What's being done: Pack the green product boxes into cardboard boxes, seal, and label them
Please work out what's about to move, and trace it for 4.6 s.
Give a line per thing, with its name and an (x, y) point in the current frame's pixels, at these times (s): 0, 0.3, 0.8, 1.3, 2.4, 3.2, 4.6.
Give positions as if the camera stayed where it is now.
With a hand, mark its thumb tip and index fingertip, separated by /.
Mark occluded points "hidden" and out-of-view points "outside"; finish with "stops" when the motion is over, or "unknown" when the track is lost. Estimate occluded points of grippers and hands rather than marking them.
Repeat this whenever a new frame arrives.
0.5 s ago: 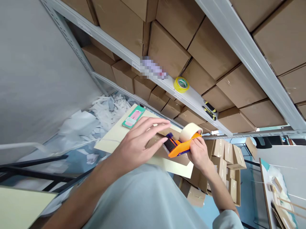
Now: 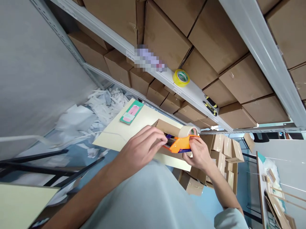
orange and blue tape dispenser: (182, 142) (174, 150) (188, 141) (180, 140) (178, 141) (207, 153) (204, 125)
left hand: (162, 139)/(165, 144) (150, 135)/(149, 139) (143, 131)/(142, 135) (146, 129)/(144, 131) (157, 132)/(153, 131) (158, 131)/(153, 129) (200, 132)/(204, 126)
right hand: (184, 148)/(183, 148) (180, 159)/(185, 161) (193, 147)/(194, 148) (183, 146)/(185, 146) (178, 146)/(183, 147) (208, 156)/(209, 159) (206, 130)/(206, 129)

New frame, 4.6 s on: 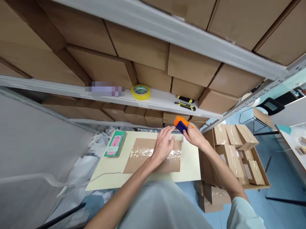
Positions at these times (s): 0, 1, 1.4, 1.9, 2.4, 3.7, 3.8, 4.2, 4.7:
orange and blue tape dispenser: (182, 125) (161, 99) stops
long cardboard shipping box: (153, 156) (153, 156) (153, 156) (153, 156) (159, 156) (156, 147) (156, 149) (155, 153) hidden
left hand: (172, 136)/(176, 128) (142, 143)/(139, 133) (172, 164)/(176, 154) (165, 159)/(163, 147) (144, 151)/(140, 147) unknown
right hand: (184, 130)/(186, 128) (175, 126)/(176, 118) (178, 162)/(181, 153) (181, 156)/(187, 149) (176, 151)/(178, 146) (177, 159)/(178, 153) (173, 162)/(177, 155) (172, 164)/(172, 159) unknown

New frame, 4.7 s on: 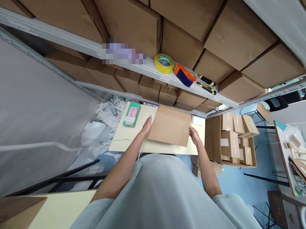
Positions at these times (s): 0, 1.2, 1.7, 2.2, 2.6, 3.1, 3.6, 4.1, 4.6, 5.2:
long cardboard shipping box: hidden (168, 122) (167, 124) (150, 134) (77, 222) outside outside outside outside outside

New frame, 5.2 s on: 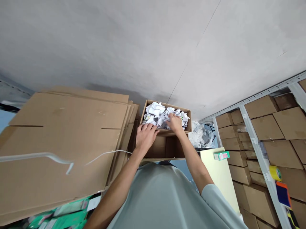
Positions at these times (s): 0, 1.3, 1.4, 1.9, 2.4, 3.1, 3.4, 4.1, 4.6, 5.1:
long cardboard shipping box: (164, 146) (164, 146) (163, 147) (165, 147) (164, 145) (163, 147) (164, 148) (164, 147) (175, 153) (226, 185)
small crumpled paper ball: (168, 121) (170, 148) stops
large crumpled paper wad: (156, 109) (156, 109) (153, 108) (166, 114) (170, 143) (163, 147) stops
crumpled white paper ball: hidden hidden hidden hidden hidden (160, 121) (169, 125) (154, 144) stops
left hand: (158, 131)/(159, 128) (158, 132)/(159, 129) (158, 132)/(159, 129) (157, 132)/(159, 129) (158, 131)/(159, 127) (158, 132)/(158, 130) (156, 134)/(159, 126) (134, 151)/(135, 140) (151, 150)/(147, 143) (221, 168)/(217, 160)
right hand: (168, 120)/(169, 117) (158, 114)/(160, 105) (155, 114)/(157, 103) (168, 117)/(167, 109) (170, 148)/(171, 139) (162, 124)/(160, 121) (168, 128)/(167, 125) (188, 147)/(191, 146) (202, 162)/(200, 169) (248, 217)/(238, 222)

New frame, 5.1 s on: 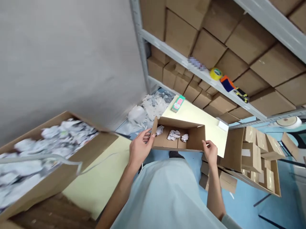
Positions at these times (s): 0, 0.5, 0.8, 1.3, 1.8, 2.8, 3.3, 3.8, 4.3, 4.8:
long cardboard shipping box: (178, 135) (206, 122) (205, 120) (206, 112) (201, 107) (208, 118) stops
green and pink product box: (178, 104) (178, 104) (178, 104) (178, 104) (178, 101) (214, 115) (203, 121) (202, 120) (208, 117) (208, 117)
left hand: (153, 135)/(151, 129) (194, 113)/(191, 111) (195, 112)/(193, 110) (183, 105)/(178, 99) (178, 106)/(174, 101) (205, 111)/(213, 109) (198, 119)/(202, 118) (199, 117)/(200, 118) (195, 113)/(194, 108) (193, 114)/(195, 111)
right hand: (203, 139)/(203, 145) (227, 128)/(224, 134) (225, 126)/(222, 131) (203, 100)/(203, 100) (195, 94)/(195, 95) (222, 122)/(222, 113) (210, 127)/(209, 121) unknown

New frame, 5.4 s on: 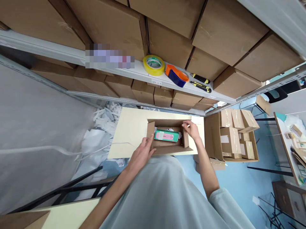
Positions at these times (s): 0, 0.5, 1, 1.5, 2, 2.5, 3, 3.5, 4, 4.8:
orange and blue tape dispenser: (176, 76) (176, 76) (176, 76) (176, 76) (176, 76) (176, 76) (176, 76) (172, 73) (172, 90) (161, 131)
long cardboard shipping box: (169, 136) (168, 136) (168, 137) (166, 135) (165, 136) (164, 136) (160, 138) stops
left hand: (153, 147)/(154, 136) (159, 147)/(151, 132) (152, 141)/(150, 134) (150, 135)/(149, 132) (149, 135)/(148, 134) (148, 136)/(148, 134) (154, 109)/(157, 109) (161, 96)/(168, 99) (155, 113)/(157, 111) (148, 143)/(151, 138)
right hand: (184, 125)/(183, 123) (187, 128)/(189, 122) (186, 131)/(186, 131) (183, 136)/(184, 135) (184, 137)/(182, 137) (182, 138)/(182, 136) (181, 112)/(183, 109) (177, 83)/(176, 76) (173, 96)/(175, 93) (151, 139)/(154, 134)

